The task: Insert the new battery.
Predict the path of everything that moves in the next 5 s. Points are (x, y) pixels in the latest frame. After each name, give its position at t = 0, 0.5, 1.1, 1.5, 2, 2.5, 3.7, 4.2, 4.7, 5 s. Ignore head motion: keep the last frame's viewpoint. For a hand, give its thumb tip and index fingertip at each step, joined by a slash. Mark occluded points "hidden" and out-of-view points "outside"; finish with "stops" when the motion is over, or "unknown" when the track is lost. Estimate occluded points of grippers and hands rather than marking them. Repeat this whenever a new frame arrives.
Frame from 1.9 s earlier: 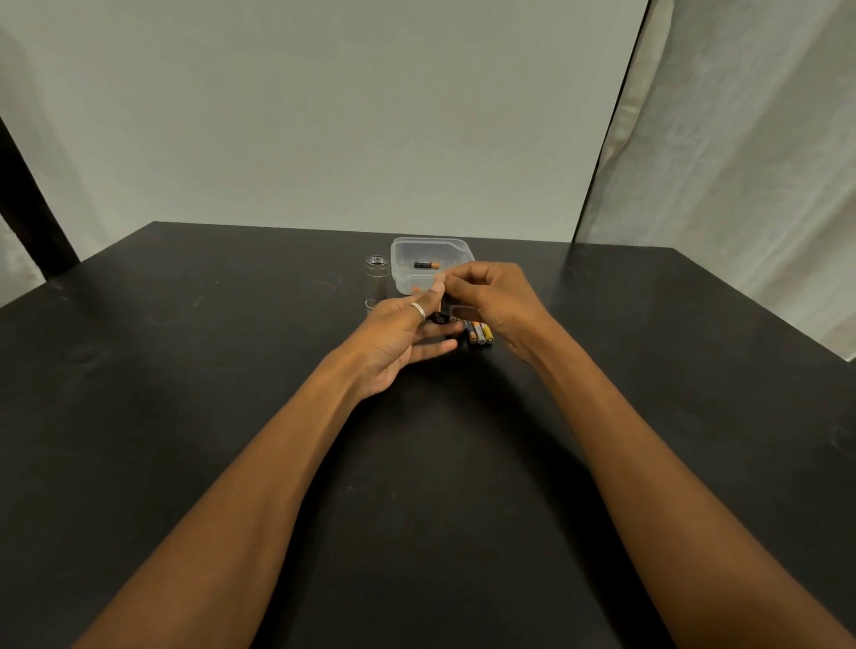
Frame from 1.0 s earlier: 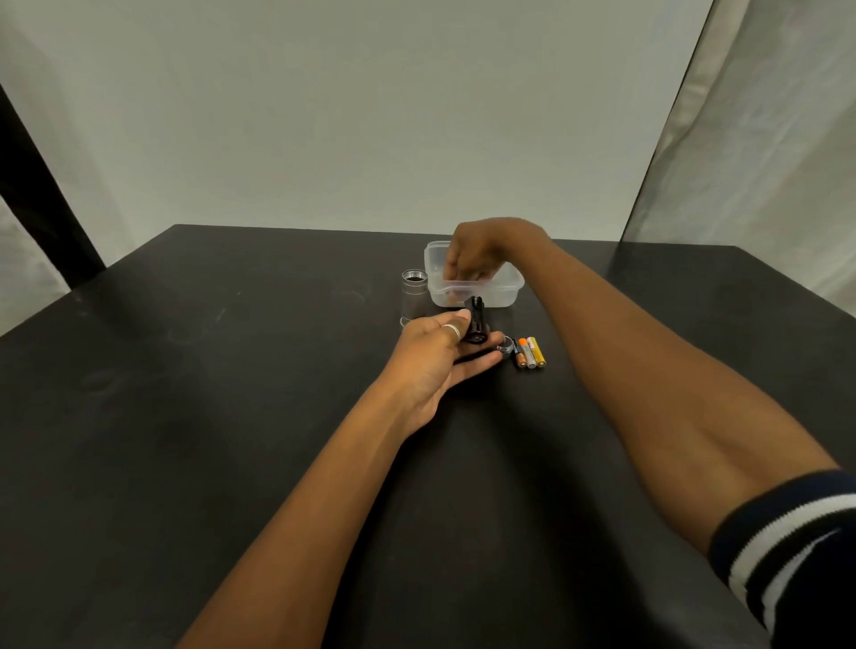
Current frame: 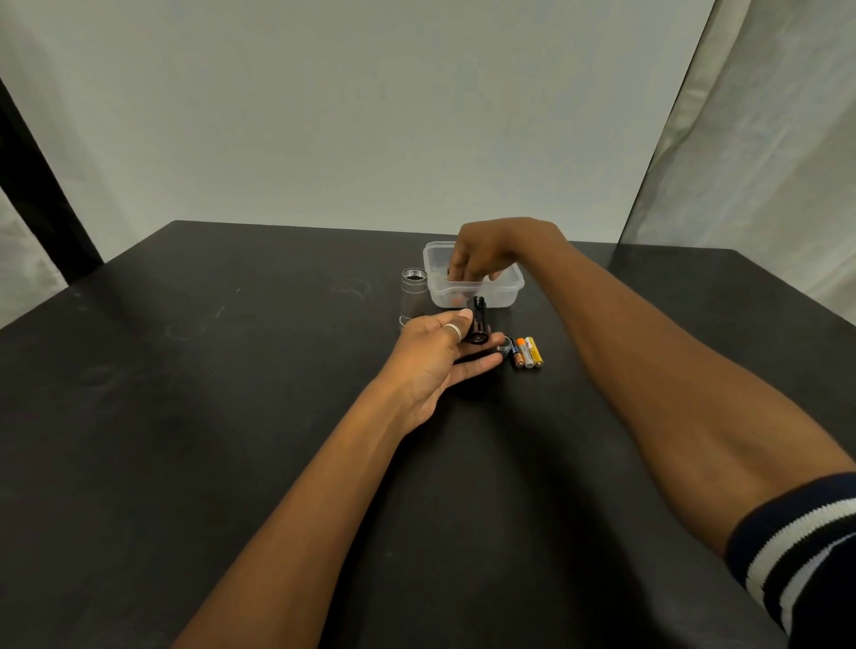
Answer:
silver and orange battery: (460, 283) (458, 273) (481, 285) (480, 295) (478, 306) hidden hidden hidden hidden hidden
black and copper battery: (467, 279) (467, 279) (467, 279) (467, 279) (467, 279) (467, 279) (453, 274) (471, 219) (497, 301) (487, 298)
left hand: (469, 317)/(487, 322) (467, 317)/(486, 321) (463, 313)/(485, 314) (465, 317)/(485, 306) (468, 316)/(484, 302) (494, 320)/(504, 306) (461, 315)/(480, 312) (457, 317)/(481, 313) (455, 313)/(482, 303) (457, 309)/(482, 302)
right hand: (470, 280)/(451, 285) (460, 271)/(450, 265) (483, 284)/(488, 280) (468, 320)/(472, 313) (468, 321)/(474, 301) (484, 304)/(483, 306) (464, 263)/(457, 260) (474, 230)/(462, 220) (513, 298)/(496, 285) (496, 293)/(493, 270)

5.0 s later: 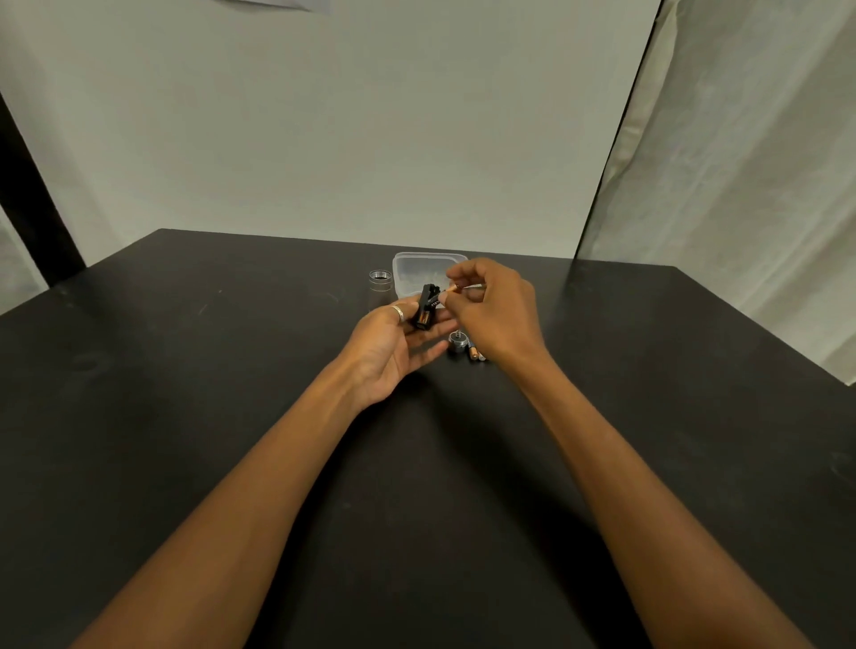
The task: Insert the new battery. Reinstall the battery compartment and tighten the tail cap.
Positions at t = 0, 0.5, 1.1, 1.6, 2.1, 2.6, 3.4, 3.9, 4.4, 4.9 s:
black battery holder: (427, 306) (430, 307) (432, 300) (439, 304) (445, 289) (454, 282) hidden hidden hidden hidden
gray metal flashlight body: (380, 292) (380, 292) (380, 292) (380, 292) (380, 292) (400, 296) (420, 308) (413, 301) stops
metal flashlight tail cap: (457, 341) (457, 341) (457, 341) (457, 341) (457, 341) (457, 341) (457, 341) (459, 341) (468, 289) (474, 288)
left hand: (418, 307)/(440, 301) (423, 305)/(446, 295) (424, 295)/(444, 291) (424, 295)/(443, 303) (416, 303)/(352, 276) (409, 312)/(390, 303) (424, 324)/(412, 297) stops
right hand: (451, 292)/(449, 273) (435, 297)/(440, 290) (443, 292)/(441, 282) (435, 299)/(442, 276) (437, 304)/(446, 271) (467, 274)/(476, 266) (466, 271)/(461, 279) (438, 349)/(460, 337) (460, 298)/(464, 276) (475, 286)/(474, 281)

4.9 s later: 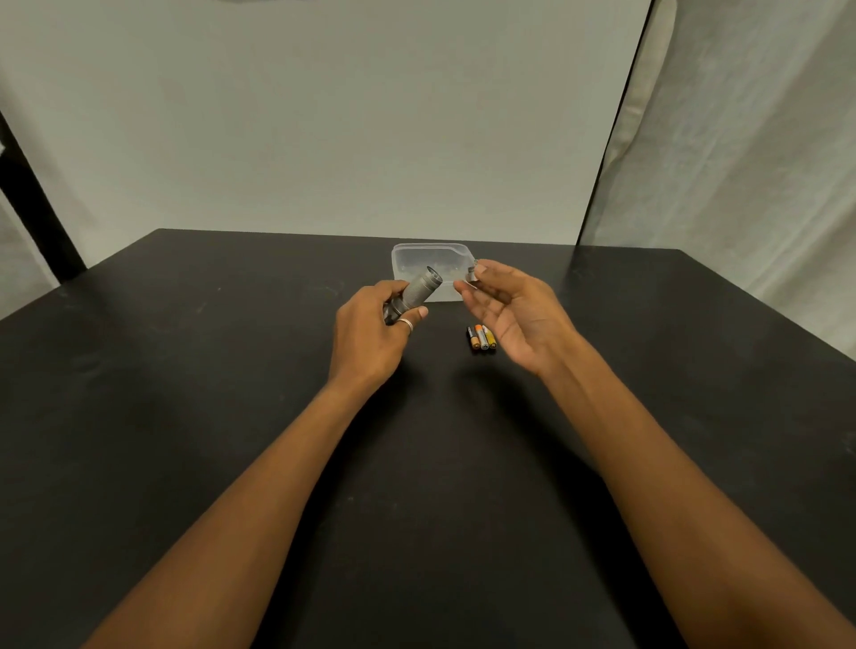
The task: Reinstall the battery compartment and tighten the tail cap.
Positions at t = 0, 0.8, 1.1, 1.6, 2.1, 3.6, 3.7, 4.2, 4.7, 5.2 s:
metal flashlight tail cap: (473, 274) (450, 281) (451, 290) (452, 295) stops
right hand: (475, 273)/(474, 268) (456, 294)/(455, 272) (455, 299)/(451, 276) (452, 296)/(454, 284) (453, 309)/(451, 286) (458, 278)/(455, 304) (454, 291)/(452, 301) (458, 271)/(462, 317) (452, 301)/(450, 291) (453, 303)/(452, 293)

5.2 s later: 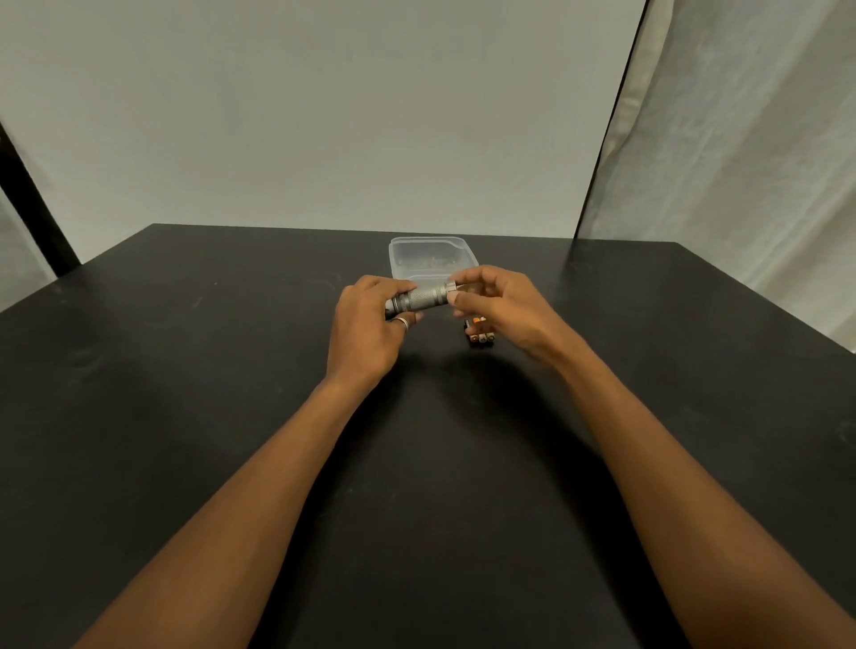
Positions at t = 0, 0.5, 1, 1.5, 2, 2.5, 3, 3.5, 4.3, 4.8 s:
right hand: (451, 296)/(449, 286) (450, 290)/(451, 284) (453, 288)/(453, 283) (452, 289)/(450, 279) (450, 289)/(450, 278) (450, 292)/(451, 280) (449, 297)/(449, 281) (447, 297)/(450, 286) (456, 271)/(462, 311) (452, 282)/(458, 300)

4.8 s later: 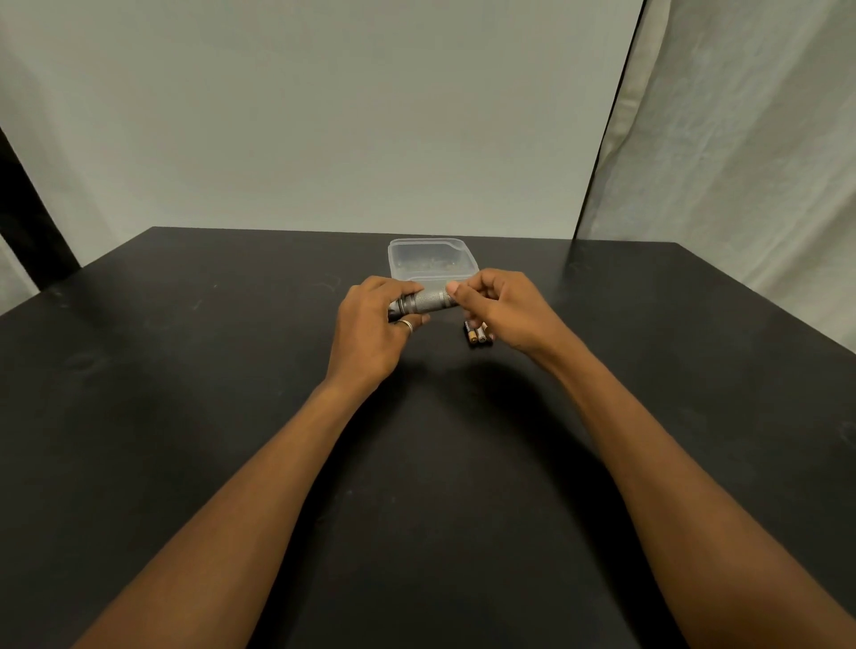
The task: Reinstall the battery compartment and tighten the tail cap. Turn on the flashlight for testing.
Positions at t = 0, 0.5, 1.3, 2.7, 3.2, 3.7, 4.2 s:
gray metal flashlight body: (420, 301) (420, 303) (422, 273) (410, 304) (409, 302) stops
metal flashlight tail cap: (452, 293) (453, 295) (458, 299) (409, 333) (410, 330) stops
left hand: (423, 317)/(415, 285) (424, 318)/(419, 286) (411, 274)/(387, 246) (409, 289)/(421, 301) (406, 288)/(418, 302) (406, 286)/(420, 300) (404, 283)/(417, 291)
right hand: (451, 284)/(457, 302) (452, 286)/(456, 300) (447, 302)/(447, 279) (419, 333)/(402, 297) (415, 329)/(400, 292) (411, 324)/(397, 295) (413, 330)/(399, 286)

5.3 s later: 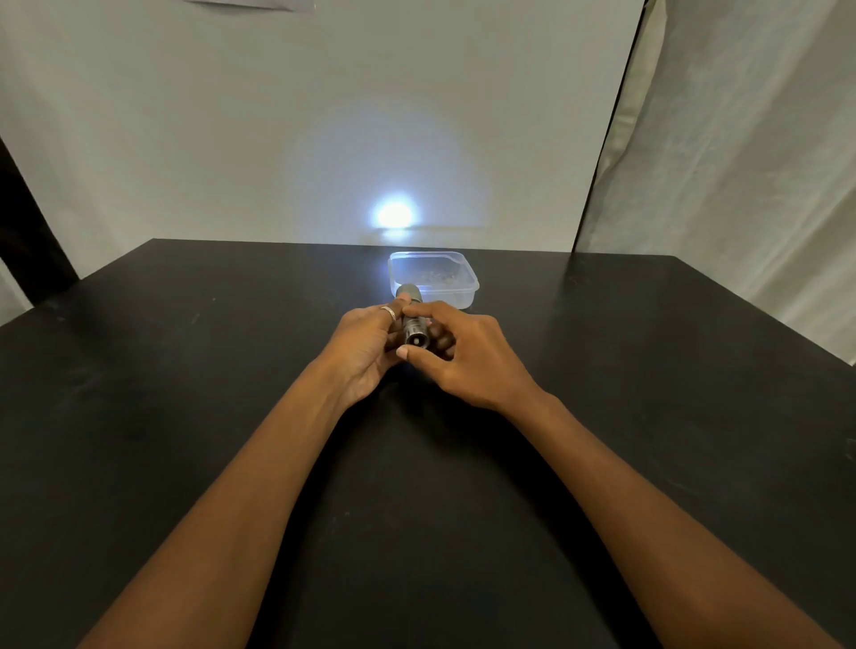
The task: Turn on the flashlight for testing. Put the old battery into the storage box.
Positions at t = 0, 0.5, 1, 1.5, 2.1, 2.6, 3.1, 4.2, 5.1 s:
gray metal flashlight body: (412, 312) (416, 310) (410, 310) (410, 313) (415, 314) (438, 295) (400, 280) (318, 232) (311, 219)
metal flashlight tail cap: (417, 339) (408, 341) (415, 339) (413, 340) (422, 330) (457, 259) (400, 248) (316, 213) (309, 200)
left hand: (409, 298)/(423, 312) (406, 299)/(429, 308) (399, 304)/(419, 309) (404, 300)/(415, 301) (405, 289)/(408, 284) (451, 320)/(442, 295) (404, 319)/(398, 293) (311, 261)/(314, 253) (352, 273)/(351, 250)
right hand: (402, 346)/(404, 305) (400, 348)/(405, 308) (415, 340)/(403, 300) (417, 339)/(401, 315) (418, 339)/(412, 295) (442, 272)/(452, 280) (394, 303)/(393, 282) (319, 252)/(319, 243) (353, 253)/(359, 262)

